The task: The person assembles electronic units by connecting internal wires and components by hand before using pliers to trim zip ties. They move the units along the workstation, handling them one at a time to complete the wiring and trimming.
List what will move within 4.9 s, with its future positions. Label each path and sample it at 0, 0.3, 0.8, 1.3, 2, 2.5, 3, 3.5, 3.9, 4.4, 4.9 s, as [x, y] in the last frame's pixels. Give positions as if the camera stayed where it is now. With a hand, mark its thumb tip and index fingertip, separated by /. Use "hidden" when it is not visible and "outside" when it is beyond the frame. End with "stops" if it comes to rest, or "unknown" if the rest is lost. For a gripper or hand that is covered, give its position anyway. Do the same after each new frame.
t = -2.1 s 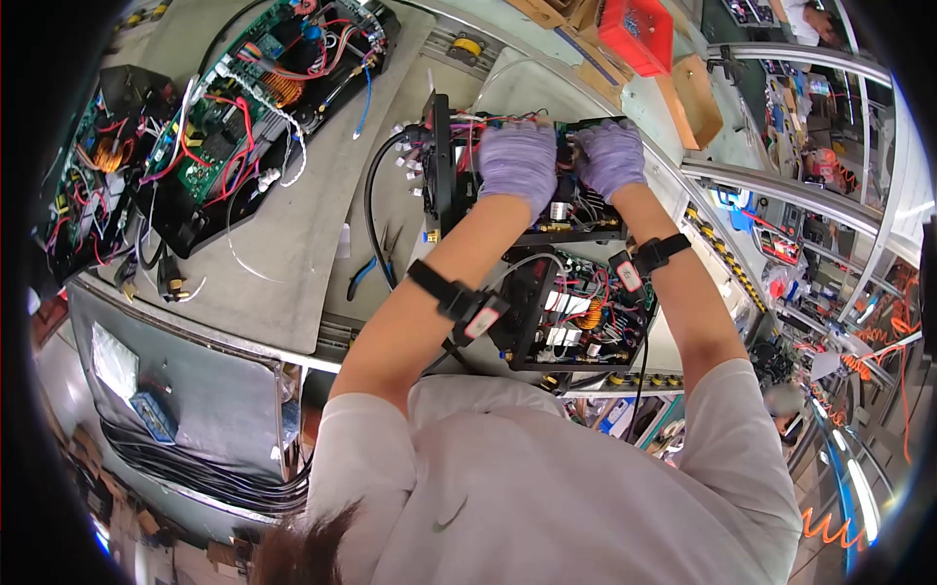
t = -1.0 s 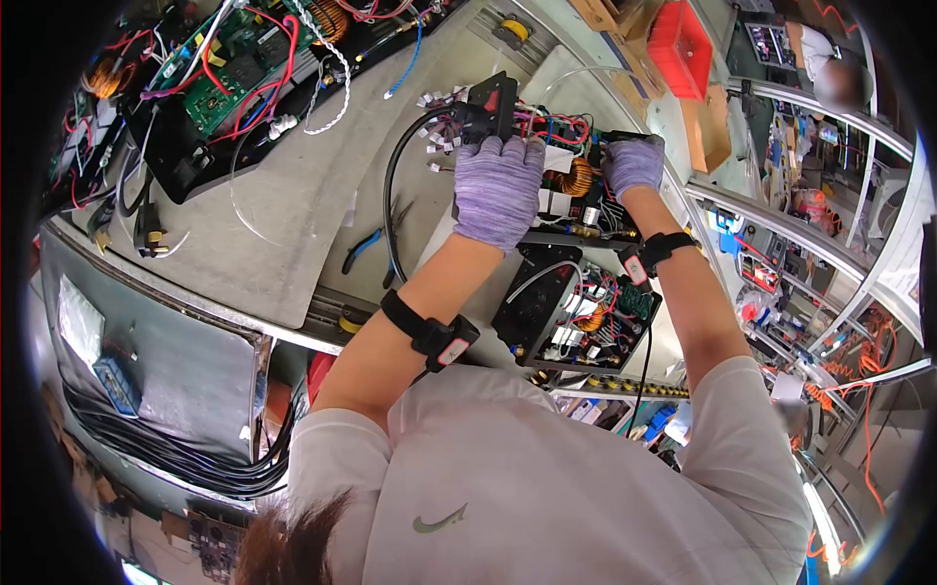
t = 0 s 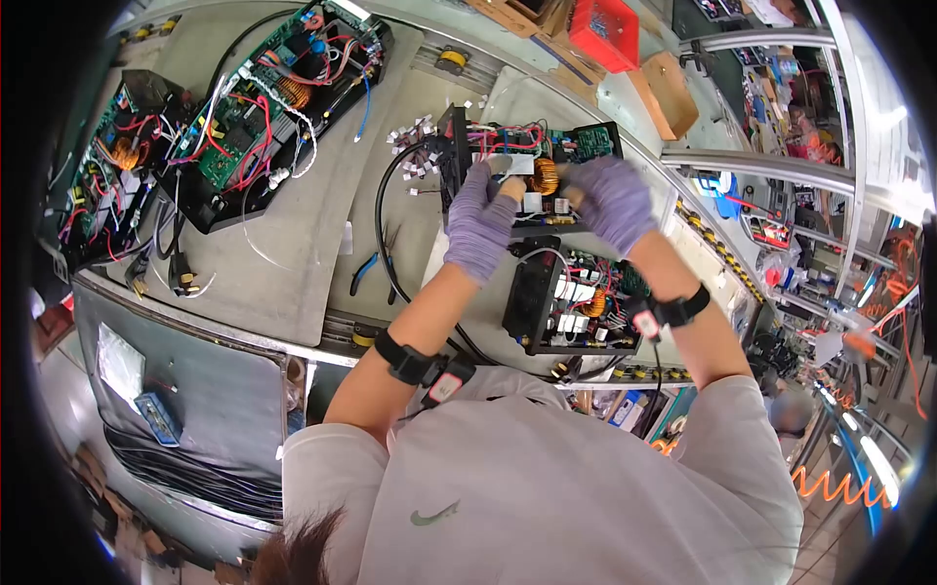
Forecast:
open black electronic unit with power cord: [533, 173] [546, 179] [546, 179] [546, 179] [546, 179] [549, 174] [533, 173] [534, 173] [534, 168] [541, 170] [564, 172]
left hand: [517, 184]/[509, 169] [504, 196]/[540, 211] [537, 256]/[527, 236] [517, 257]/[507, 251] [538, 256]/[533, 242] [512, 204]/[507, 168] [497, 200]/[492, 165] [488, 198]/[493, 164] [485, 198]/[492, 167] [498, 199]/[500, 168] [506, 205]/[506, 173]
right hand: [573, 192]/[564, 169] [534, 270]/[531, 235] [547, 276]/[555, 247] [552, 292]/[544, 270] [566, 265]/[565, 245] [593, 179]/[596, 165] [578, 154]/[578, 152] [581, 165]/[581, 161] [579, 165]/[579, 157] [584, 170]/[582, 166] [627, 187]/[627, 172]

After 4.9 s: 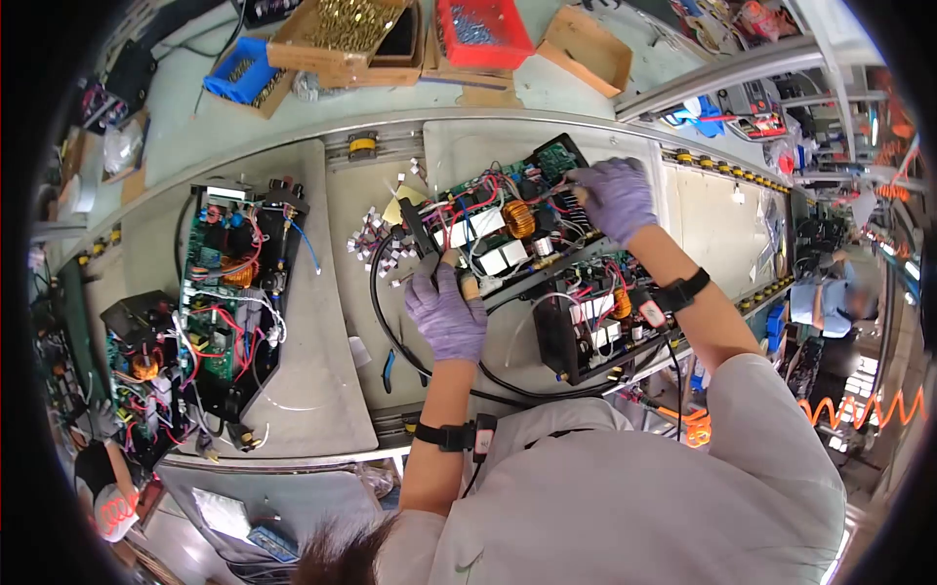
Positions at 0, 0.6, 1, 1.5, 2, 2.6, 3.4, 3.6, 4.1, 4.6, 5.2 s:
open black electronic unit with power cord: [504, 224] [544, 260] [544, 260] [544, 260] [544, 260] [469, 225] [479, 233] [679, 240] stops
open black electronic unit with power cord: [600, 310] [614, 307] [593, 334] [557, 351] [563, 357] [563, 357] [563, 357] [563, 357] [564, 354] [649, 331] [685, 303]
gray conveyor pallet board: [549, 271] [549, 271] [549, 271] [549, 271] [549, 271] [549, 271] [549, 271] [549, 271] [544, 284] [610, 273] [656, 257]
left hand: [467, 281]/[451, 253] [557, 363]/[530, 328] [531, 378]/[515, 351] [506, 405]/[495, 390] [513, 442]/[482, 414] [406, 280]/[380, 264] [427, 352]/[396, 323] [435, 385]/[419, 364] [499, 395]/[484, 365] [591, 381]/[599, 352] [437, 377]/[392, 363]
right hand: [583, 190]/[576, 174] [664, 268]/[665, 264] [660, 308]/[661, 297] [638, 342]/[651, 316] [671, 272]/[672, 246] [540, 175]/[535, 168] [613, 273]/[610, 211] [637, 279]/[634, 235] [650, 336]/[661, 306] [713, 319]/[720, 298] [743, 288]/[750, 274]

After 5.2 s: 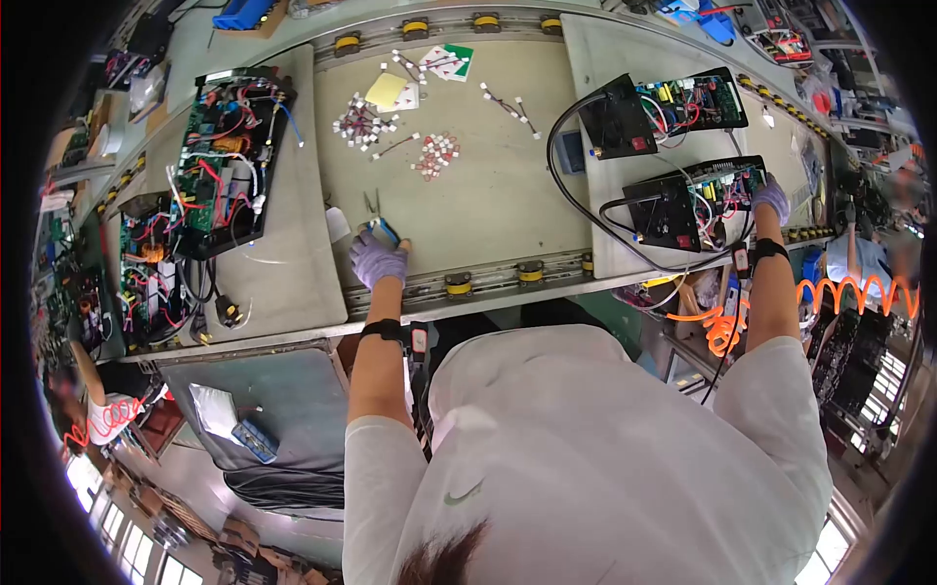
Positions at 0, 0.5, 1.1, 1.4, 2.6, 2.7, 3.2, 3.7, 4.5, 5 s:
open black electronic unit with power cord: [697, 203] [703, 199] [699, 199] [691, 197] [622, 195] stops
blue-handled pliers: [381, 227] [510, 207] [507, 193] [409, 229] [462, 263] [502, 305] [604, 279] [598, 314] [559, 310] [535, 310]
small blue parts tray: [570, 152] [570, 152] [532, 167] [433, 195] [394, 264] [394, 264] [420, 195] [417, 194] [413, 199] [412, 201]
gray conveyor pallet board: [666, 155] [665, 159] [659, 158] [648, 153] [585, 136] stops
left hand: [406, 246]/[362, 229] [508, 217]/[512, 182] [510, 196]/[520, 186] [413, 240]/[425, 220] [438, 224]/[466, 226] [487, 224]/[510, 230] [404, 206]/[399, 195] [416, 200]/[420, 185] [395, 208]/[392, 197] [376, 225]/[379, 208]
right hand: [761, 184]/[769, 172] [765, 187]/[771, 174] [763, 185]/[770, 174] [758, 188]/[764, 175] [525, 329]/[549, 224] [507, 341]/[536, 233] [586, 324]/[612, 253] [586, 360]/[605, 295] [548, 360]/[565, 289] [529, 352]/[530, 301]

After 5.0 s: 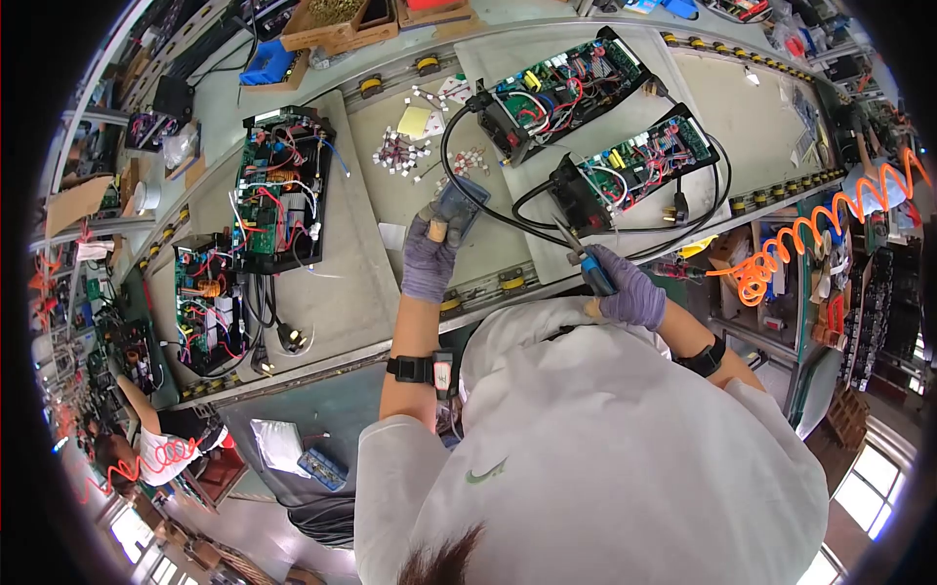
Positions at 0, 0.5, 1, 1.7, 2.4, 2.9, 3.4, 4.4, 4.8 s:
blue-handled pliers: [586, 260] [569, 268] [564, 256] [630, 225] [667, 249] [703, 263] [695, 278] [686, 278] [686, 271]
left hand: [435, 219]/[435, 206] [407, 229]/[414, 218] [452, 249]/[447, 235] [625, 275]/[596, 241] [661, 263]/[645, 234] [662, 260]/[641, 229] [657, 285]/[649, 255] [642, 284]/[634, 261] [642, 279]/[638, 244]
right hand: [588, 306]/[580, 260] [565, 319]/[570, 258] [563, 308]/[571, 245] [625, 270]/[622, 222] [673, 274]/[677, 229] [710, 291]/[716, 245] [720, 299]/[721, 256] [716, 298]/[706, 256] [703, 298]/[700, 249]

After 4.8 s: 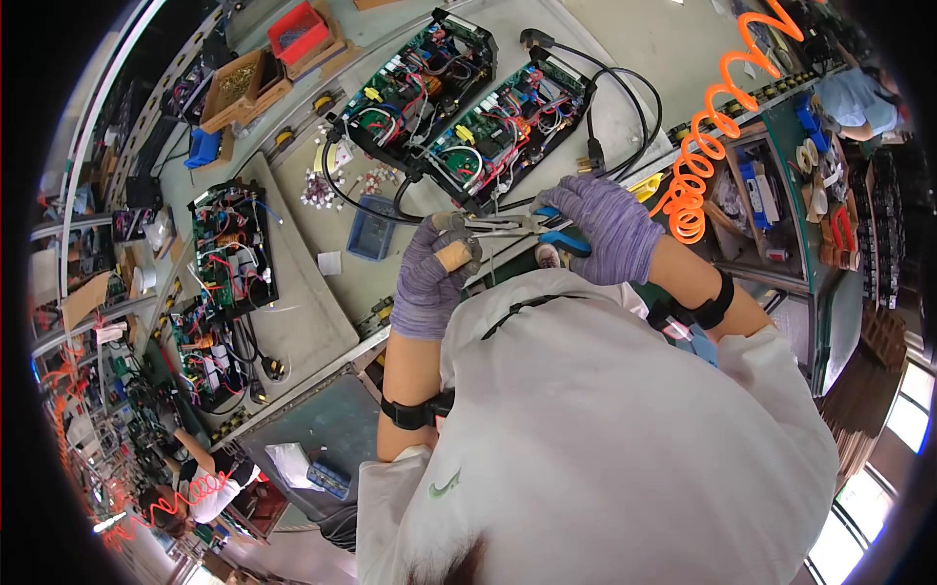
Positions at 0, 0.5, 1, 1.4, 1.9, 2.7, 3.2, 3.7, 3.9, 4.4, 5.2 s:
blue-handled pliers: [533, 227] [525, 240] [528, 245] [524, 252] [528, 252] [531, 254] [538, 238] [534, 228] [555, 212] [620, 188] [589, 162]
left hand: [457, 253]/[455, 217] [465, 251]/[470, 213] [471, 252]/[476, 213] [457, 261]/[474, 221] [464, 261]/[477, 233] [463, 264]/[478, 225] [481, 255]/[477, 222] [506, 266]/[505, 249] [537, 249]/[530, 222] [530, 174]/[532, 157] [535, 154]/[541, 136]
right hand: [571, 252]/[545, 197] [557, 265]/[533, 212] [566, 277]/[542, 230] [568, 268]/[536, 221] [567, 272]/[540, 222] [565, 276]/[540, 225] [563, 277]/[535, 235] [557, 271]/[529, 239] [573, 260]/[542, 224] [620, 239]/[605, 209] [592, 220]/[575, 188]

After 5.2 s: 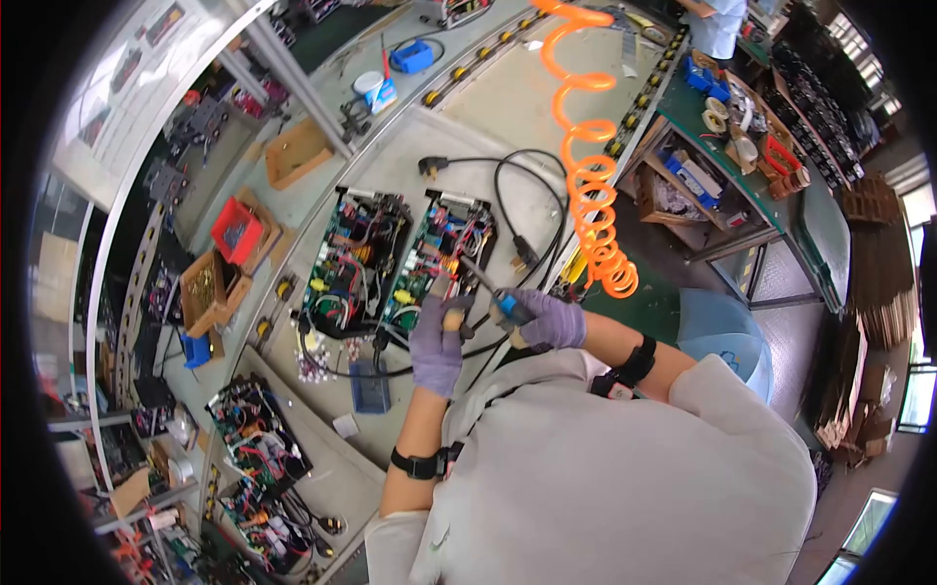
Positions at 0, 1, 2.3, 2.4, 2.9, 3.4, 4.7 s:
blue-handled pliers: [498, 294] [480, 310] [469, 322] [468, 322] [470, 322] [471, 319] [480, 319]
left hand: [454, 308]/[453, 289] [458, 318]/[451, 300] [442, 324]/[424, 305] [442, 321]/[423, 305] [431, 322]/[422, 311] [430, 321]/[429, 310] [431, 330]/[441, 323]
right hand: [519, 342]/[497, 320] [497, 353]/[472, 328] [485, 359]/[461, 326] [484, 358]/[461, 324] [487, 349]/[477, 320] [489, 344]/[477, 312] [499, 349]/[487, 304]

